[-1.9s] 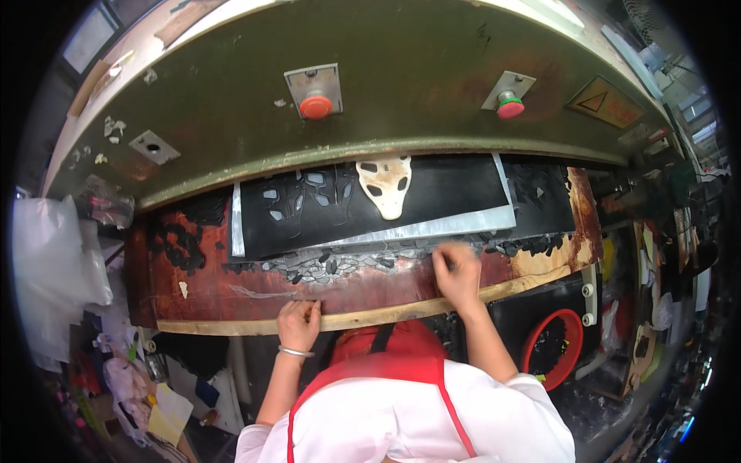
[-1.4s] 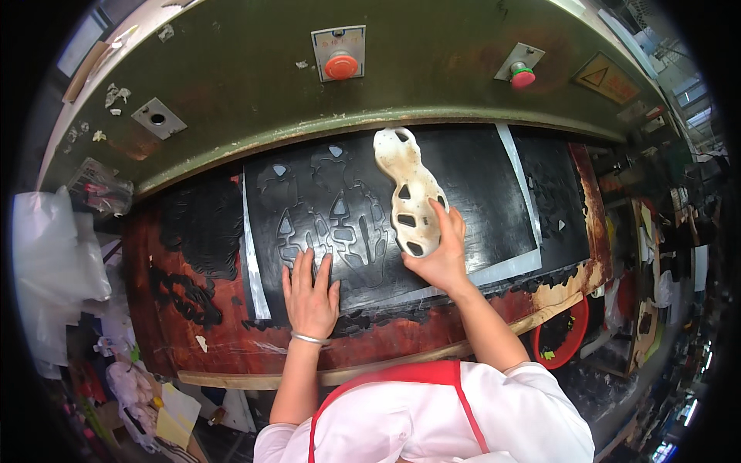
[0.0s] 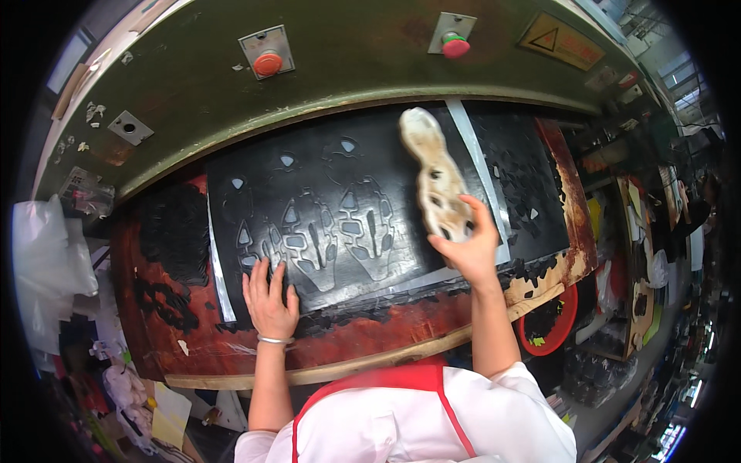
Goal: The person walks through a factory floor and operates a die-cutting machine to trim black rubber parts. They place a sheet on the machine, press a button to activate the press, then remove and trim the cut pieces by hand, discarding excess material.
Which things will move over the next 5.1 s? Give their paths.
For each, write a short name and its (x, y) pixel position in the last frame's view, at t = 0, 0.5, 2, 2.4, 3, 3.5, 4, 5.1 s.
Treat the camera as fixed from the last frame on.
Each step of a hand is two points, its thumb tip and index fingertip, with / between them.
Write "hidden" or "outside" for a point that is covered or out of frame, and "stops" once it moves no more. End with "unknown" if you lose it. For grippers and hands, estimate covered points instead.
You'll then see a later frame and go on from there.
white sole-shaped cutting die: (438, 177) (417, 174) (385, 143) (392, 160) (442, 235) (461, 215) (453, 199) (412, 153)
large black rubber sheet: (342, 214) (342, 214) (342, 214) (342, 214) (333, 246) (338, 253) hidden (341, 196)
red-brown wooden sliding board: (359, 249) (359, 249) (354, 227) (359, 247) (374, 261) (374, 261) (374, 261) (367, 241)
left hand: (288, 289)/(281, 265) (293, 282)/(285, 260) (295, 268)/(292, 267) (306, 308)/(304, 310) (311, 353)/(308, 326) (309, 360)/(303, 339) unknown
right hand: (433, 241)/(457, 201) (422, 221)/(441, 191) (405, 240)/(405, 234) (398, 204)/(422, 162) (455, 283)/(469, 239) (475, 277)/(497, 234) (462, 261)/(484, 228) (422, 177)/(453, 154)

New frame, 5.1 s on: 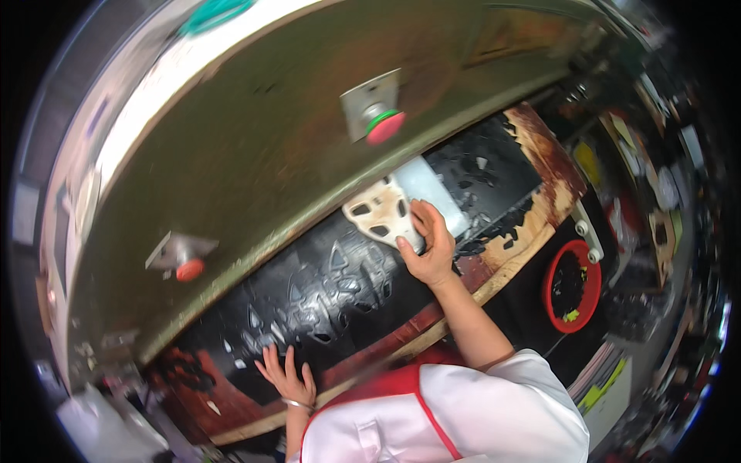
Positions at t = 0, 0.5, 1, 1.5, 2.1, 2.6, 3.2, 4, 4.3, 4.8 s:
white sole-shaped cutting die: (377, 208) (377, 207) (376, 205) (376, 203) (414, 257) (554, 253) (556, 275) stops
large black rubber sheet: (324, 295) (302, 291) (302, 291) (302, 291) (302, 291) (302, 291) (302, 291) (369, 369) (368, 371) (375, 371)
red-brown wooden sliding board: (365, 289) (356, 275) (348, 265) (357, 280) (366, 290) stops
bunch of black rubber cutouts: hidden hidden hidden hidden (388, 303) (388, 303) (418, 297) (210, 306) (417, 373) (420, 360)
left hand: (306, 364)/(291, 347) (299, 359)/(295, 348) (292, 342)/(288, 335) (323, 378)/(319, 376) (383, 362)/(375, 338) (405, 385)/(394, 366) (405, 309)/(418, 300) (170, 299)/(179, 268) (399, 375)/(408, 366) (457, 417)/(462, 399)
right hand: (398, 236)/(424, 197) (311, 162)/(390, 103) (386, 250)/(396, 224) (412, 303)/(415, 292) (437, 307)/(438, 248) (545, 284)/(561, 255) (486, 333)/(496, 330) (468, 318)/(471, 327) (446, 374)/(461, 349) (466, 371)/(472, 351)

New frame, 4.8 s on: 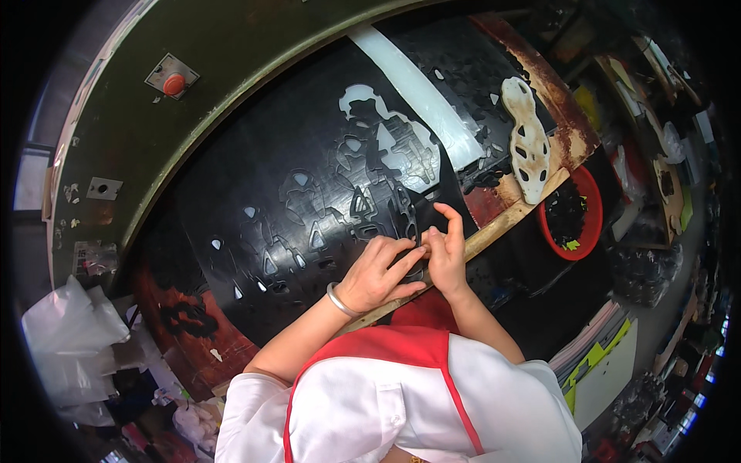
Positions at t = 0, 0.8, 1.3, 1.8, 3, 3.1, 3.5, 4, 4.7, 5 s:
large black rubber sheet: (313, 185) (321, 192) (299, 208) (280, 214) (289, 225) (281, 228) (259, 238) (272, 228) (280, 245) (295, 204)
bunch of black rubber cutouts: (370, 197) (213, 107) (262, 204) (296, 230) (186, 242) (246, 247) (266, 259) (266, 245) (90, 272) (234, 288)
left hand: (418, 282)/(420, 249) (151, 96)/(180, 88) (287, 234)/(288, 215) (290, 244)/(301, 232) (166, 231)/(169, 210) (279, 289)/(281, 275) (274, 282)/(280, 269) (274, 275)/(286, 266) (40, 278)/(49, 258) (284, 332)/(283, 324)
right hand: (430, 229)/(435, 207) (402, 238)/(404, 242) (380, 279)/(384, 276) (381, 280)/(386, 272) (333, 303)/(339, 294) (335, 300)/(339, 301) (340, 314)/(340, 306) (291, 277)/(312, 279) (316, 300)/(329, 298) (304, 325)/(308, 322)

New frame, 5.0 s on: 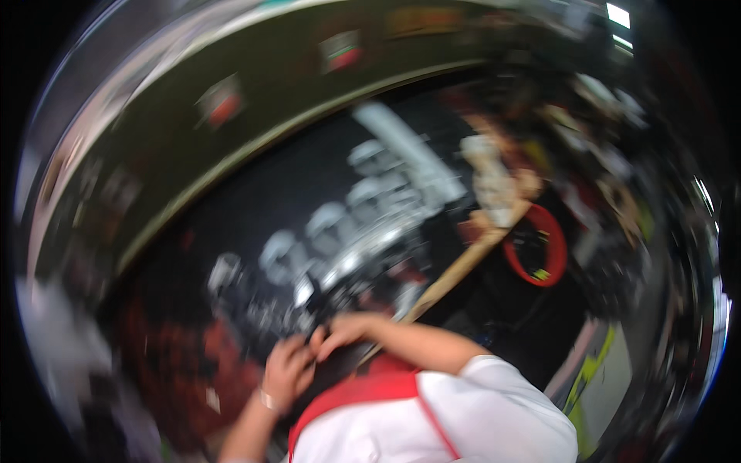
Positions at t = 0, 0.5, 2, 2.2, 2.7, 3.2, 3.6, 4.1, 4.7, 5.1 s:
large black rubber sheet: (318, 237) (339, 221) (342, 225) (342, 225) (337, 225) (315, 256) (315, 257) (321, 250) (318, 237) (304, 242)
bunch of black rubber cutouts: (255, 313) (254, 301) (267, 309) (267, 310) (266, 308) (267, 299) (268, 297) (174, 311) (87, 368) (108, 372)
left hand: (305, 361)/(307, 349) (264, 334)/(266, 326) (284, 339)/(279, 326) (282, 340)/(281, 326) (278, 333)/(280, 318) (301, 323)/(300, 309) (302, 318)/(302, 308) (137, 327)/(140, 310) (52, 367)/(52, 355) (80, 358)/(79, 357)
right hand: (322, 358)/(325, 357) (315, 352)/(322, 352) (299, 337)/(302, 325) (296, 342)/(304, 333) (291, 340)/(302, 334) (311, 348)/(314, 332) (315, 315)/(322, 325) (342, 298)/(344, 315) (355, 296)/(366, 311) (371, 305)/(383, 307)

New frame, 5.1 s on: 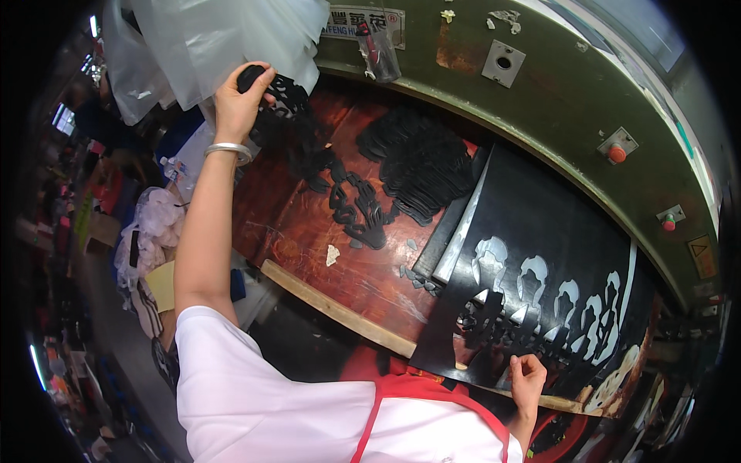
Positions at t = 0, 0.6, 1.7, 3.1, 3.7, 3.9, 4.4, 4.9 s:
white sole-shaped cutting die: (615, 382) (615, 382) (610, 373) (615, 335) (505, 215) (509, 207) (515, 185) hidden
large black rubber sheet: (535, 272) (535, 277) (526, 271) (534, 276) (550, 262) (553, 253) (548, 236) (560, 234)
red-brown wooden sliding board: (463, 249) (463, 249) (463, 249) (463, 249) (463, 249) (513, 245) (525, 222) (491, 207)
bunch of black rubber cutouts: (284, 116) (344, 187) hidden hidden hidden hidden hidden hidden
left hand: (275, 70)/(273, 67) (390, 252)/(395, 235) (425, 223)/(413, 208) (460, 250)/(455, 226) (472, 248)/(466, 223) (478, 223)/(473, 200) (466, 213)/(456, 212) (491, 211)/(478, 218)
right hand: (511, 357)/(513, 367) (556, 374)/(553, 383) (579, 388)/(606, 388) (600, 380)/(606, 346) (490, 255)/(518, 228) (508, 269)/(522, 246) (656, 227)/(674, 243) (624, 291)/(638, 292)

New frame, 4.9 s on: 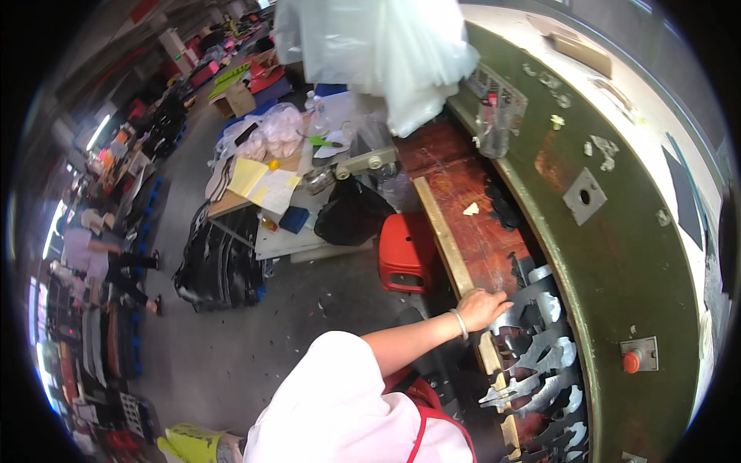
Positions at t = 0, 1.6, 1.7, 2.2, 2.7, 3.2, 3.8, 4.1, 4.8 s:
white sole-shaped cutting die: hidden (542, 358) (542, 358) (563, 337) (563, 337) (563, 337) (549, 396) (552, 421) (591, 369)
large black rubber sheet: (550, 370) (512, 384) (512, 385) (544, 366) (554, 364) (541, 375) (508, 379) (500, 384) (533, 370)
red-brown wooden sliding board: (509, 301) (496, 352) (496, 352) (541, 346) (540, 349) (533, 363) (502, 373) (502, 373) (547, 369)
left hand: (508, 304)/(495, 304) (407, 332)/(398, 331) (410, 331)/(400, 329) (491, 289)/(474, 289) (507, 276)/(494, 277) (457, 298)/(450, 297) (391, 326)/(385, 331) (393, 327)/(387, 331) (476, 291)/(466, 289)
right hand: outside (498, 374)/(549, 377) (500, 371)/(551, 377) unknown

